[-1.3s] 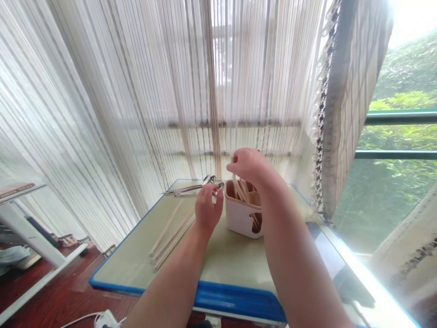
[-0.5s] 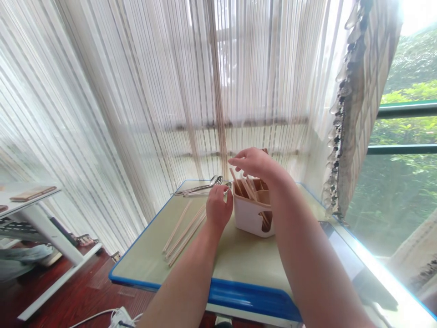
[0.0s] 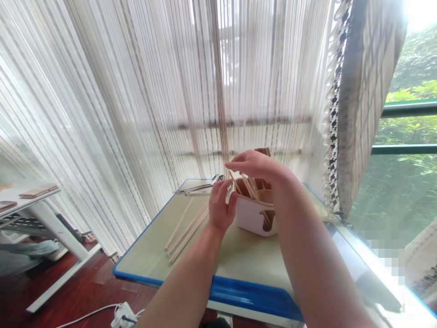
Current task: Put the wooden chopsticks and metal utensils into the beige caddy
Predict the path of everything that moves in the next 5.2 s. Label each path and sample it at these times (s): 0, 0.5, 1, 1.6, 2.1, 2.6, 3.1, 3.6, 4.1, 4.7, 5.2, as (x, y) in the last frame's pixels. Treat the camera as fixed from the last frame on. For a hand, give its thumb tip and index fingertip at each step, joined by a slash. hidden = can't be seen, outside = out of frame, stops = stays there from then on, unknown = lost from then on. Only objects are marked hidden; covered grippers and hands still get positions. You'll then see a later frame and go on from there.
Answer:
light wooden chopstick: (189, 236) (189, 236) (189, 236) (189, 236) (189, 236) (185, 237) (181, 239) (186, 214) (213, 188) (265, 167) (242, 182)
left hand: (234, 192)/(234, 181) (240, 195)/(241, 183) (244, 197)/(240, 183) (242, 196)/(245, 185) (246, 198)/(243, 179) (202, 208)/(201, 206) (189, 230)/(194, 229) (190, 215)/(192, 209) (204, 201)/(203, 188) (233, 192)/(230, 180) (232, 188)/(234, 179)
right hand: (226, 165)/(231, 170) (226, 170)/(231, 177) (230, 160)/(232, 163) (229, 157)/(239, 171) (238, 157)/(244, 164) (222, 168)/(227, 160) (206, 202)/(202, 193) (210, 196)/(203, 187) (227, 158)/(220, 158) (267, 150)/(258, 150) (240, 166)/(234, 165)

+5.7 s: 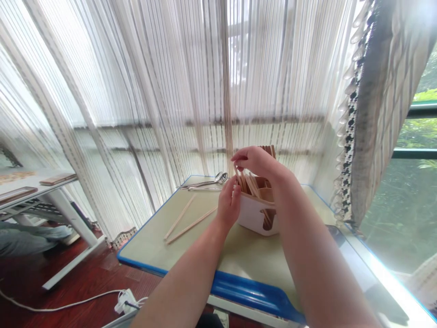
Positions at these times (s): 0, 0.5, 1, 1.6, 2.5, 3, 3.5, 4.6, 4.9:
light wooden chopstick: (192, 226) (192, 226) (192, 226) (192, 226) (192, 226) (191, 228) (198, 197) (256, 147) (248, 158)
left hand: (238, 185)/(241, 174) (235, 185)/(239, 175) (240, 190)/(239, 176) (240, 190)/(238, 177) (205, 220)/(204, 219) (203, 220)/(206, 219) (196, 213)/(199, 201) (219, 179)/(225, 172) (230, 194)/(233, 184)
right hand: (237, 162)/(231, 161) (240, 160)/(237, 162) stops

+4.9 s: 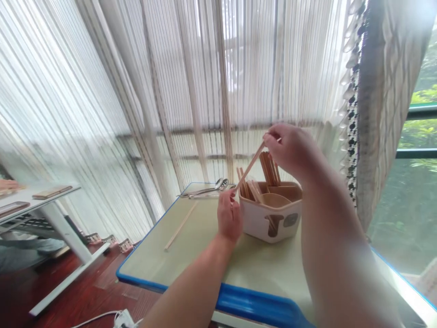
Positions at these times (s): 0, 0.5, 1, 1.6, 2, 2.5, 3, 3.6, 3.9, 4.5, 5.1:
light wooden chopstick: (250, 166) (264, 158) (248, 185) (249, 180) (248, 183) (244, 182) (245, 183) (243, 183) (243, 183) hidden hidden
light wooden chopstick: (182, 225) (182, 225) (182, 225) (182, 225) (182, 225) (182, 225) (182, 225) (182, 225) (182, 225) (180, 212) (197, 198)
left hand: (233, 202)/(236, 192) (242, 201)/(235, 185) (244, 201)/(237, 188) (244, 201)/(240, 188) (245, 201)/(240, 187) (245, 201)/(242, 186) (245, 201)/(241, 186) (217, 206)/(211, 196) (217, 214)/(209, 211) (190, 209)/(191, 210) (196, 208)/(198, 207)
right hand: (265, 136)/(263, 141) (282, 125)/(273, 130) (242, 171)/(238, 174) (253, 164)/(244, 165) (249, 167)/(243, 165) (244, 167)/(240, 167) (243, 169)/(239, 170) (245, 167)/(238, 165) (237, 170)/(230, 168) (207, 209)/(200, 208) (201, 181)/(203, 187)

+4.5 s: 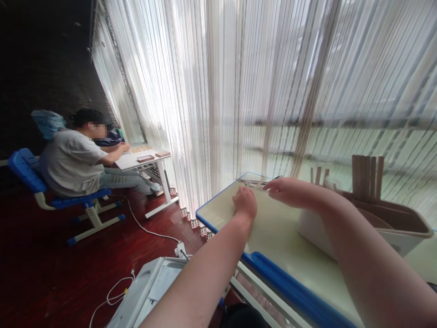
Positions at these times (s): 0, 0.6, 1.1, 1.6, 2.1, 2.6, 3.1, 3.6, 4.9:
light wooden chopstick: (242, 190) (266, 182) (283, 175) (307, 168) (378, 151) (323, 176) (319, 180) stops
left hand: (250, 191)/(249, 192) (259, 191)/(260, 190) (275, 196)/(273, 195) (283, 201)/(282, 200) (282, 200)/(280, 200) (283, 200)/(280, 201) (283, 201)/(281, 202) (284, 204)/(282, 204) (282, 206)/(282, 196)
right hand: (272, 194)/(263, 192) (274, 168)/(273, 174) (298, 157)/(295, 162) (338, 136)/(327, 138) outside/(429, 114) (329, 154)/(323, 157) (328, 170)/(320, 163) (321, 164)/(315, 160) outside

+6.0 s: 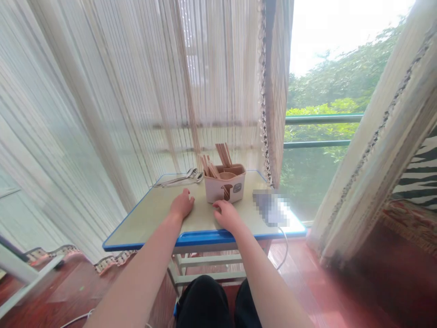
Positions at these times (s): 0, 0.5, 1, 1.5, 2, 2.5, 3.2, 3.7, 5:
left hand: (192, 196)/(189, 193) (182, 193)/(176, 190) (166, 189)/(166, 184) (173, 188)/(172, 186) (178, 185)/(176, 187) (166, 182)/(164, 181) (174, 187)/(171, 188) (177, 188)/(176, 189) (173, 183)/(172, 185)
right hand: (216, 210)/(214, 206) (207, 209)/(203, 206) unknown

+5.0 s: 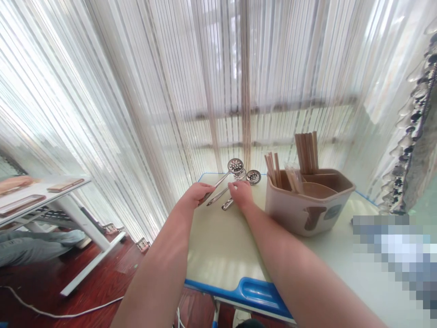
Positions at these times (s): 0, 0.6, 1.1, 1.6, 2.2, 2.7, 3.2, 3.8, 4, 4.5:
metal slotted spoon: (218, 184) (218, 189) (236, 192) outside (419, 153) (392, 165) (386, 167) (351, 172) (347, 176) (351, 176)
left hand: (219, 189)/(216, 191) (217, 195)/(215, 199) (226, 222)/(228, 202) (410, 211)/(404, 175) (384, 180)/(383, 157) (361, 180)/(355, 181) (363, 192)/(356, 185) (352, 196)/(354, 177) (360, 199)/(361, 184) (365, 200)/(362, 185)
right hand: (229, 184)/(229, 187) (226, 177)/(219, 179) (237, 205)/(228, 189) outside outside (420, 149)/(397, 149) (410, 156)/(390, 149) (357, 177)/(347, 176) (354, 178)/(343, 177) (352, 179)/(345, 179)

